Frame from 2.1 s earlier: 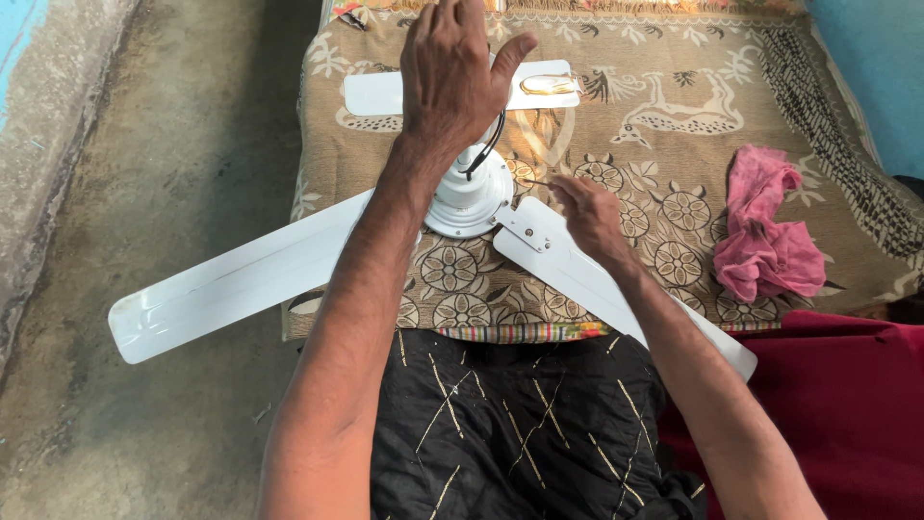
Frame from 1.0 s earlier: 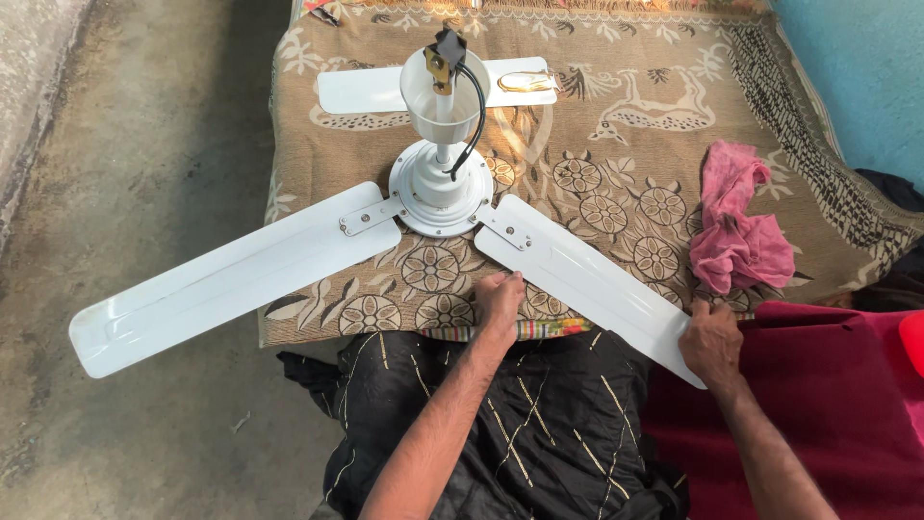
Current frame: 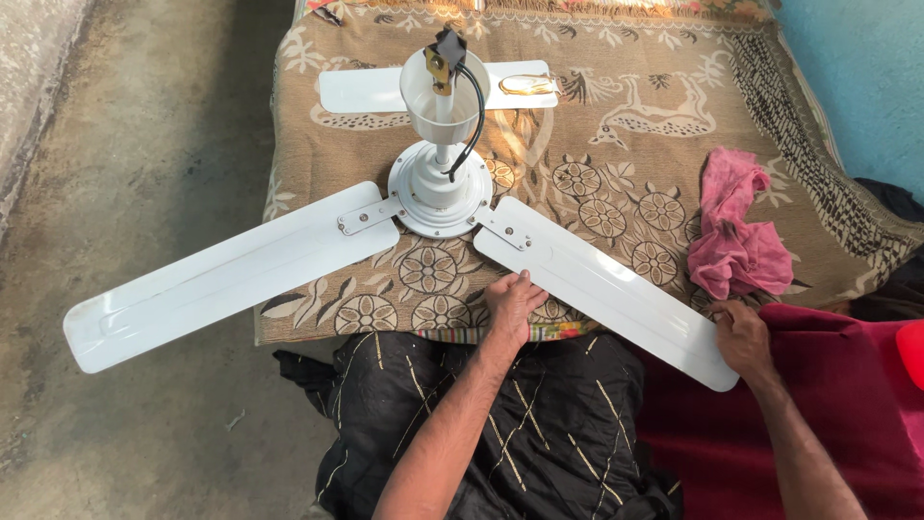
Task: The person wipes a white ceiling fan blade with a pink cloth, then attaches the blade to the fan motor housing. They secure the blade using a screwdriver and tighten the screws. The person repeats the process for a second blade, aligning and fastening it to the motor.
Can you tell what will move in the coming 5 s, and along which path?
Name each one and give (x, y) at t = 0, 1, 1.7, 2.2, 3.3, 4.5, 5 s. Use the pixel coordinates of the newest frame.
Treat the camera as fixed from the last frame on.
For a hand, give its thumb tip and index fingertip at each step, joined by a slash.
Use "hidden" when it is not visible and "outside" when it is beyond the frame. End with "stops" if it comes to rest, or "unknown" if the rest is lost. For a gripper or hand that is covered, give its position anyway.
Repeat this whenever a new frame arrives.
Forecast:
small screwdriver: (715, 316) (722, 240) (523, 181) (515, 186) (503, 192) stops
left hand: (527, 274)/(535, 277) (509, 254)/(537, 265) (500, 257)/(534, 262) stops
right hand: (722, 313)/(714, 305) (728, 244)/(728, 242) (533, 174)/(531, 173) (523, 181)/(525, 178) (499, 193)/(523, 184) (509, 189)/(509, 180) (515, 191)/(515, 187)

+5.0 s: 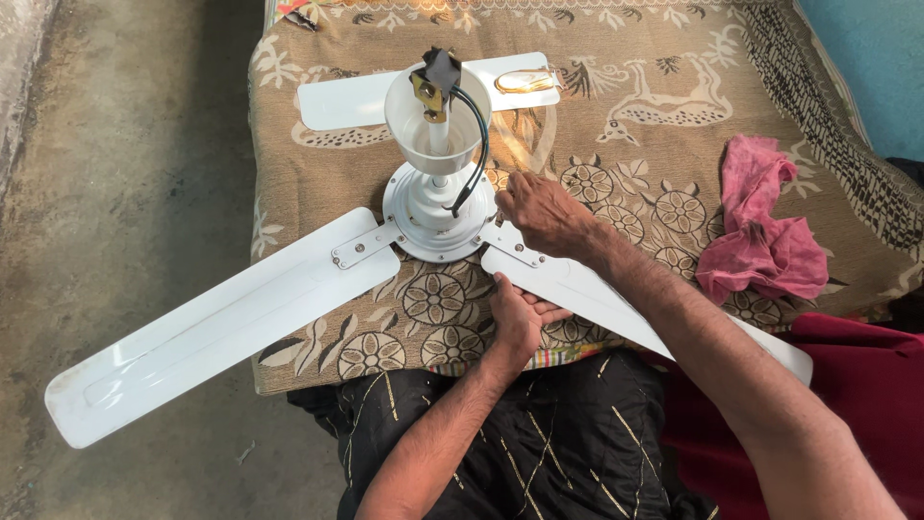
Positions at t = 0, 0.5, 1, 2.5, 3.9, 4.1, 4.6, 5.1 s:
right hand: (515, 207)/(515, 202) (518, 211)/(523, 204) (512, 220)/(518, 206) (502, 212)/(524, 202) (499, 218)/(513, 199) (510, 205)/(513, 198) (506, 206)/(518, 201) (502, 216)/(526, 210)

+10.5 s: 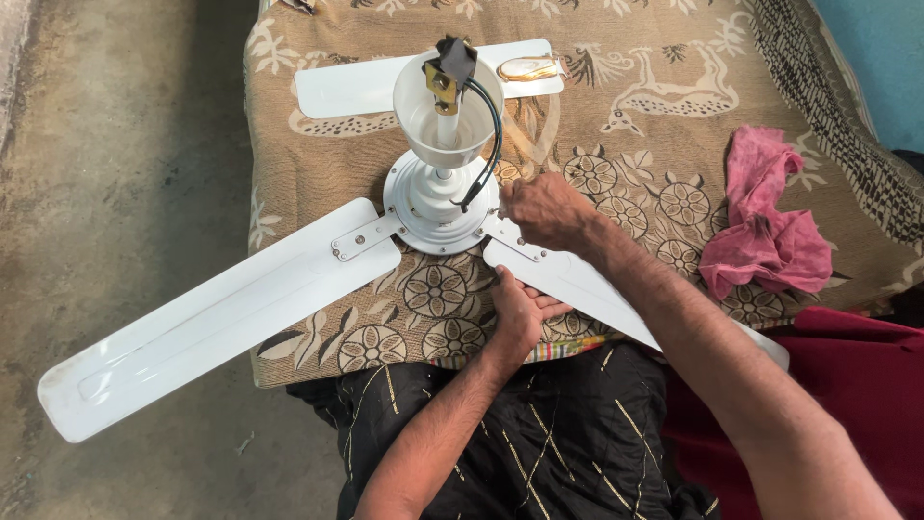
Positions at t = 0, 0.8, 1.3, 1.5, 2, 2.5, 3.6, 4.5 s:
right hand: (524, 201)/(526, 201) (525, 207)/(532, 205) (523, 193)/(521, 193) (521, 192)/(523, 189) (524, 208)/(510, 208) (523, 219)/(505, 213) (511, 215)/(498, 209) (511, 218)/(503, 210)

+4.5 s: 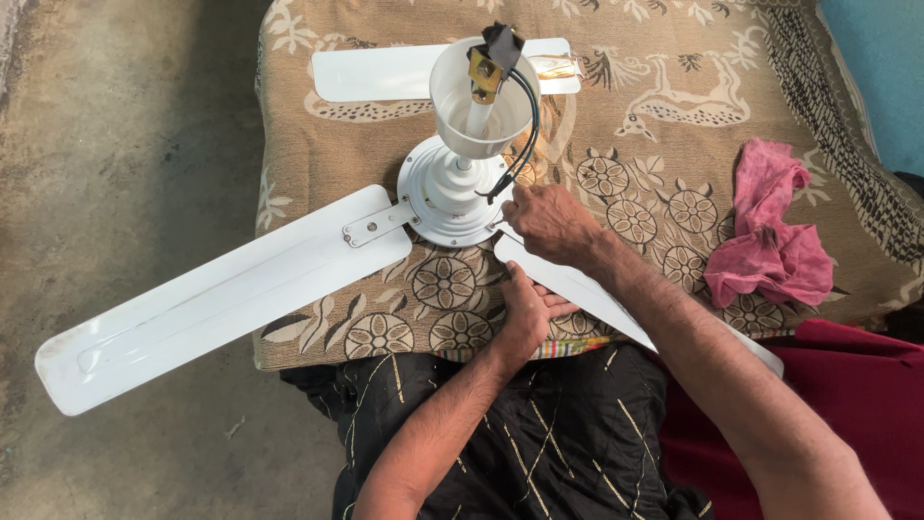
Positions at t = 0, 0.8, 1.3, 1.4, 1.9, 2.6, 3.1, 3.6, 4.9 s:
right hand: (525, 217)/(517, 209) (508, 223)/(528, 215) (511, 215)/(525, 209) (509, 220)/(527, 213) (508, 213)/(518, 208) (514, 218)/(520, 213) (501, 224)/(522, 210) stops

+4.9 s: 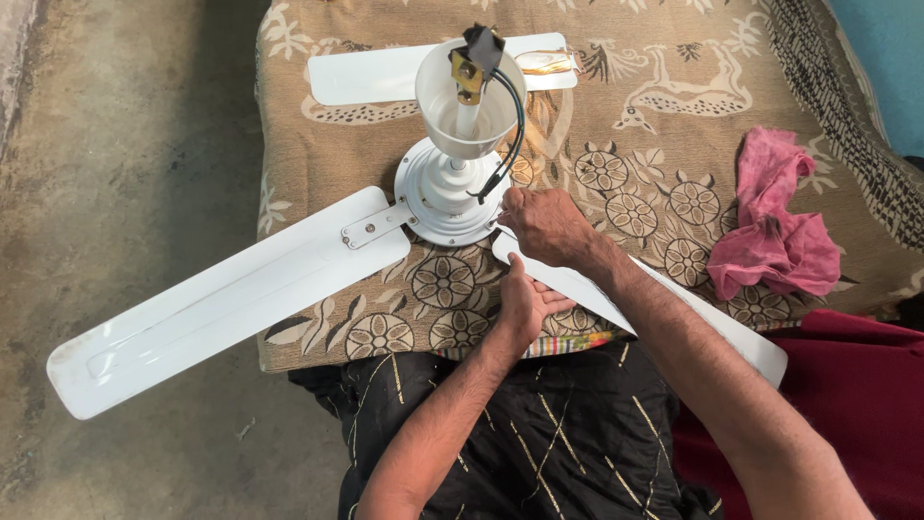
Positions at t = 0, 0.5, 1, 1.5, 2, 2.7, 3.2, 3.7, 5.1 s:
white ceiling fan with two blades: (452, 183) (453, 186) (467, 197) (471, 210) (475, 207) (481, 206) stops
left hand: (510, 254)/(550, 265) (507, 262)/(506, 264) (504, 186)/(435, 117) (578, 39)/(542, 44) outside/(542, 4) (540, 7)/(529, 47) (533, 7)/(526, 47) (533, 8)/(526, 45) (527, 14)/(512, 52)

